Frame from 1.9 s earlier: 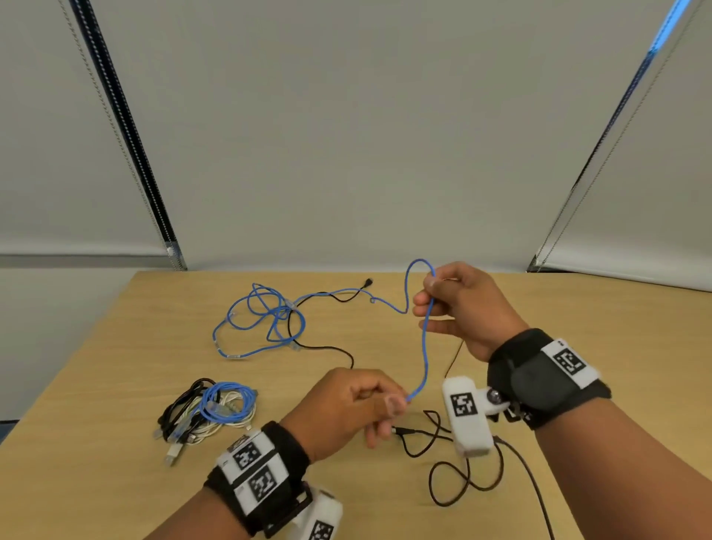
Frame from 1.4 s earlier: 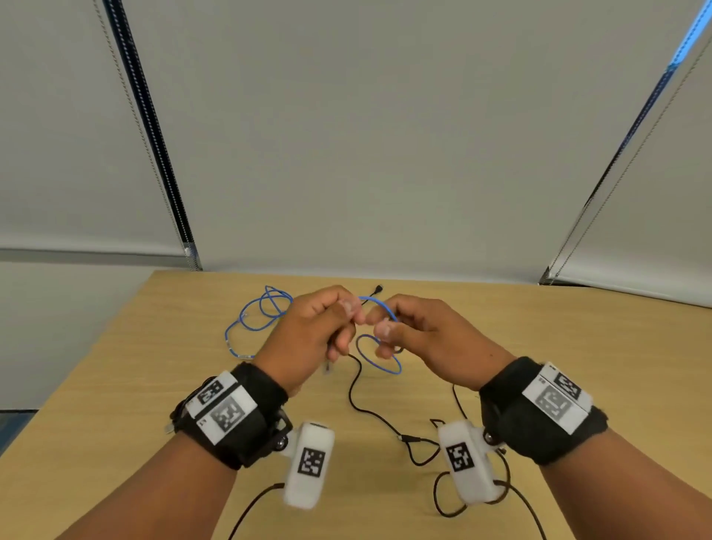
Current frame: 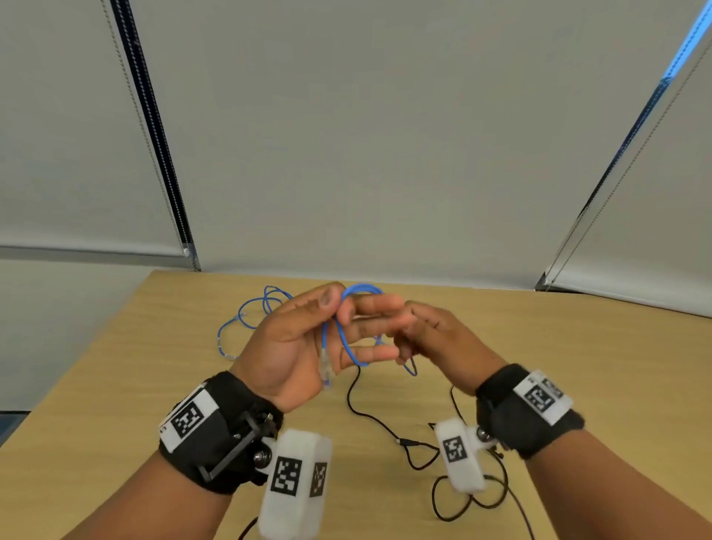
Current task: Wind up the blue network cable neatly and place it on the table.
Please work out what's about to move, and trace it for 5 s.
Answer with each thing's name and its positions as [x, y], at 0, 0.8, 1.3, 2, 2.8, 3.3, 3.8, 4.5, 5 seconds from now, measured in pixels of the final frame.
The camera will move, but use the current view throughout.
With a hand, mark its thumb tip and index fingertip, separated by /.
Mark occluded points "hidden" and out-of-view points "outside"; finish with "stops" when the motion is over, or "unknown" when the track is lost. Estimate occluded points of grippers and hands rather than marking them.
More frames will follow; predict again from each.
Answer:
blue network cable: [356, 323] [373, 327] [370, 334] [370, 321] [384, 351] [362, 332] [355, 354] [363, 351] [356, 337]
left hand: [350, 294]/[353, 325] [367, 311]/[372, 338] [354, 289]/[357, 323] [363, 308]/[364, 340] [358, 308]/[365, 338] [335, 304]/[357, 316] [329, 318]/[340, 339] [328, 327]/[344, 346] [326, 324]/[345, 336]
right hand: [395, 317]/[391, 338] [375, 323]/[381, 337] [390, 302]/[387, 312] [386, 315]/[377, 329] [395, 342]/[390, 342] [386, 330]/[368, 323] [387, 345]/[386, 371] [391, 351]/[391, 349] [369, 343]/[364, 333]

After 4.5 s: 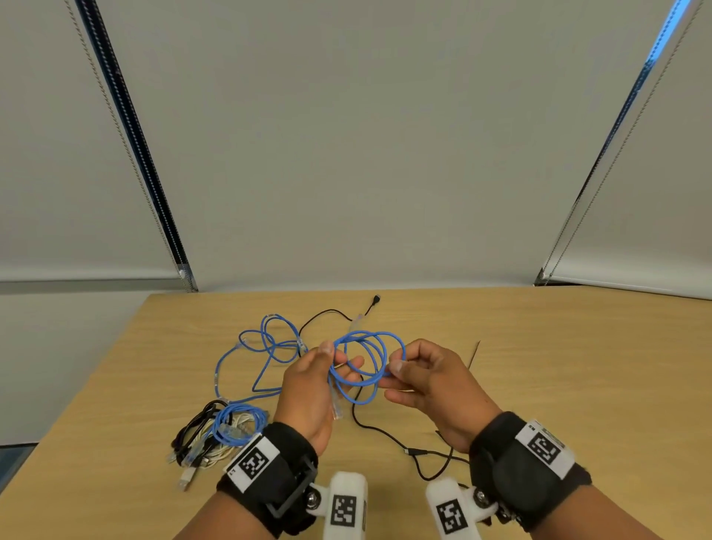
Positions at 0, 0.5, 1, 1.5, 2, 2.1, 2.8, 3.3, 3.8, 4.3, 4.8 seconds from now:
blue network cable: [363, 365] [354, 353] [333, 346] [363, 371] [374, 376] [377, 383] [372, 372] [386, 381] [373, 364] [360, 381] [325, 416]
left hand: [326, 343]/[343, 361] [324, 340]/[344, 352] [299, 324]/[313, 327] [348, 345]/[356, 342] [354, 358]/[359, 363] [359, 366]/[359, 372] [355, 357]/[361, 362] [367, 371]/[371, 379] [354, 362]/[353, 369] [358, 367]/[349, 323] [312, 399]/[320, 394]
right hand: [391, 363]/[391, 361] [367, 358]/[362, 348] [367, 400]/[355, 417] [408, 350]/[393, 345] [413, 360]/[405, 369] [412, 360]/[401, 368] [390, 368]/[391, 367] [412, 354]/[415, 347] [388, 379]/[393, 349] [410, 375]/[384, 367] [366, 396]/[350, 399]

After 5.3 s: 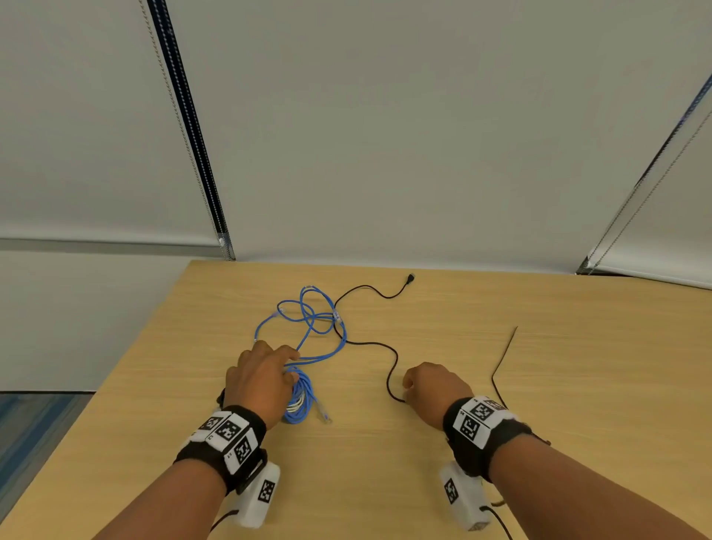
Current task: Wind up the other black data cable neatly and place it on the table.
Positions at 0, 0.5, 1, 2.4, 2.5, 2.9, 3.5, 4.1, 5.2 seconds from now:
blue network cable: [298, 396] [281, 381] stops
black data cable: [393, 365] [399, 345] [538, 288] [551, 346] [567, 347] [535, 368] [507, 382] [470, 368] [436, 308]
left hand: [291, 368]/[297, 352] [399, 368]/[405, 333] [400, 293]/[408, 293] [437, 343]/[437, 355] [438, 347]/[437, 360] [394, 296]/[410, 305] [439, 317]/[444, 345] [401, 289]/[417, 299] [400, 295]/[412, 312]
right hand: [410, 388]/[409, 389] [399, 353]/[397, 357] [519, 274]/[508, 264] [513, 274]/[505, 284] [523, 270]/[514, 279] [496, 331]/[493, 340] [455, 308]/[454, 313] [437, 383]/[435, 387] [426, 320]/[422, 335]

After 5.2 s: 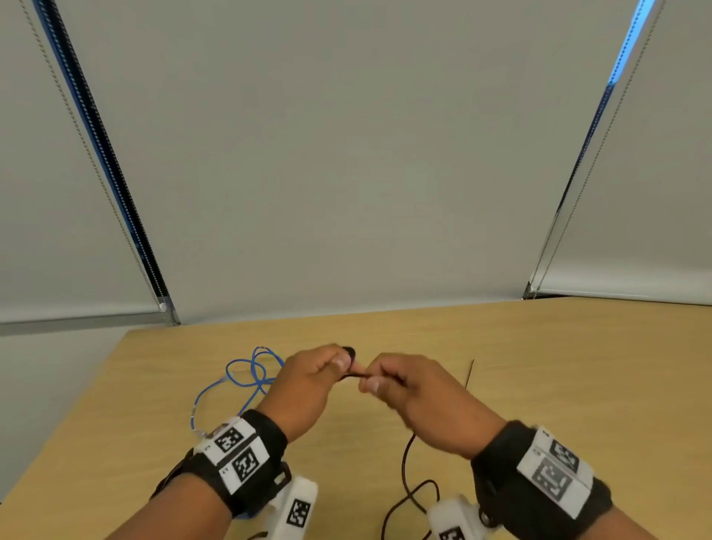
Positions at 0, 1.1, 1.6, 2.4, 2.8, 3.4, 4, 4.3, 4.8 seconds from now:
black data cable: [358, 374] [387, 379] [370, 381] [378, 375] [371, 370] [324, 335] [387, 382] [390, 390] [373, 380]
left hand: [341, 351]/[356, 368] [377, 353]/[396, 380] [352, 339]/[360, 371] [367, 349]/[377, 377] [349, 331]/[359, 360] [310, 317]/[325, 314] [378, 369]/[386, 398] [379, 361]/[385, 380] [350, 353]/[366, 363]
right hand: [365, 378]/[363, 394] [398, 341]/[397, 349] [380, 348]/[379, 360] [388, 339]/[387, 350] [376, 334]/[377, 352] [367, 426]/[361, 445] [391, 360]/[394, 368] [394, 360]/[387, 369] [391, 393]/[392, 404]

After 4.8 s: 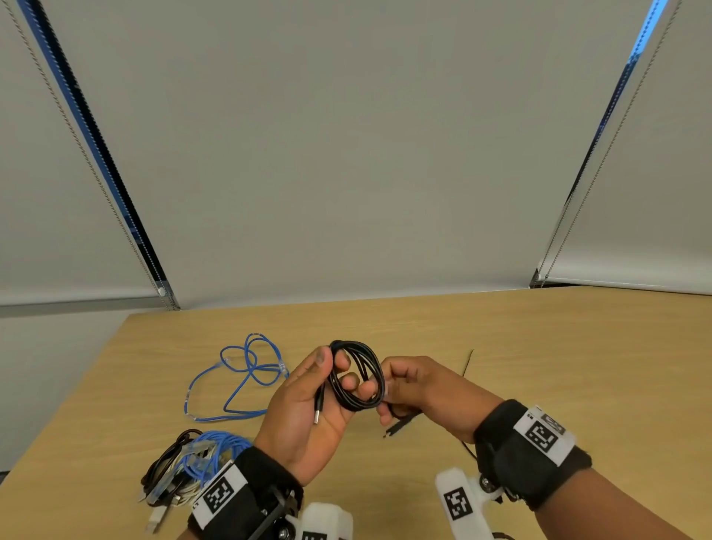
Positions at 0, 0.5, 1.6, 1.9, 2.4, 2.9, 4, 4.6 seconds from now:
black data cable: [356, 375] [313, 340] [331, 363] [350, 364] [358, 373] [346, 366] [344, 367] [343, 380]
left hand: [331, 348]/[347, 359] [288, 318]/[304, 326] [306, 344]/[316, 347] [325, 350]/[334, 355] [333, 357]/[343, 366] [324, 359]/[337, 358] [320, 357]/[335, 367] [320, 369]/[338, 371]
right hand: [376, 388]/[376, 398] [353, 431]/[339, 434] [391, 356]/[376, 344] [380, 380]/[362, 383] [381, 381]/[368, 387] [369, 372]/[364, 383] [378, 407]/[376, 411] [371, 378]/[375, 372]

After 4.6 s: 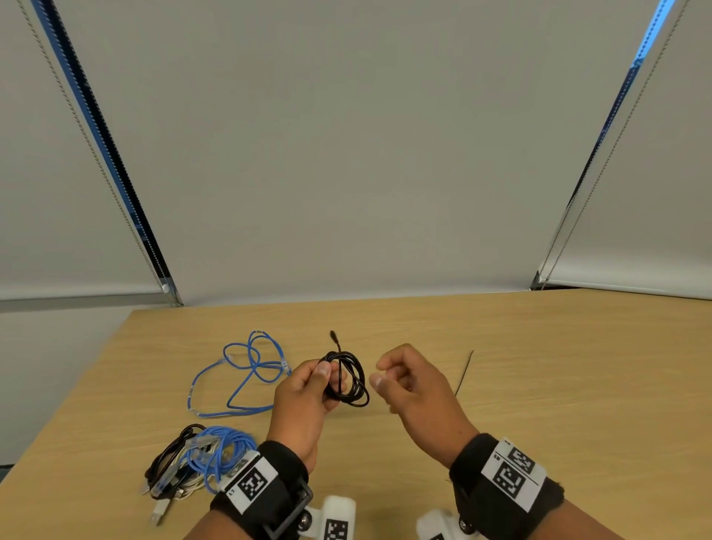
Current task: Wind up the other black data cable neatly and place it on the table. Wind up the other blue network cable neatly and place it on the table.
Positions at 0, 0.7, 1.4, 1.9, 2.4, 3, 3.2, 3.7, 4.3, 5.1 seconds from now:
black data cable: [346, 377] [357, 420] [361, 391] [359, 398] [363, 410] [335, 417] [320, 420] [271, 452] [233, 475] [233, 475]
blue network cable: [240, 373] [240, 373] [240, 373] [240, 373] [240, 373] [240, 373] [240, 373] [240, 373] [250, 373] [360, 347]
left hand: [323, 366]/[340, 368] [346, 380]/[356, 405] [354, 371]/[355, 391] [349, 374]/[357, 380] [344, 387]/[352, 374] [314, 396]/[330, 388] [311, 406]/[315, 382] [254, 441]/[266, 421] [246, 394]/[240, 374] [302, 311]/[308, 313]
right hand: [374, 376]/[378, 370] [364, 389]/[360, 390] [375, 368]/[364, 373] [358, 387]/[366, 383] [369, 397]/[361, 396] [349, 409]/[337, 401] [333, 407]/[327, 409] [285, 437]/[281, 441] [290, 454]/[280, 457] [413, 313]/[410, 320]

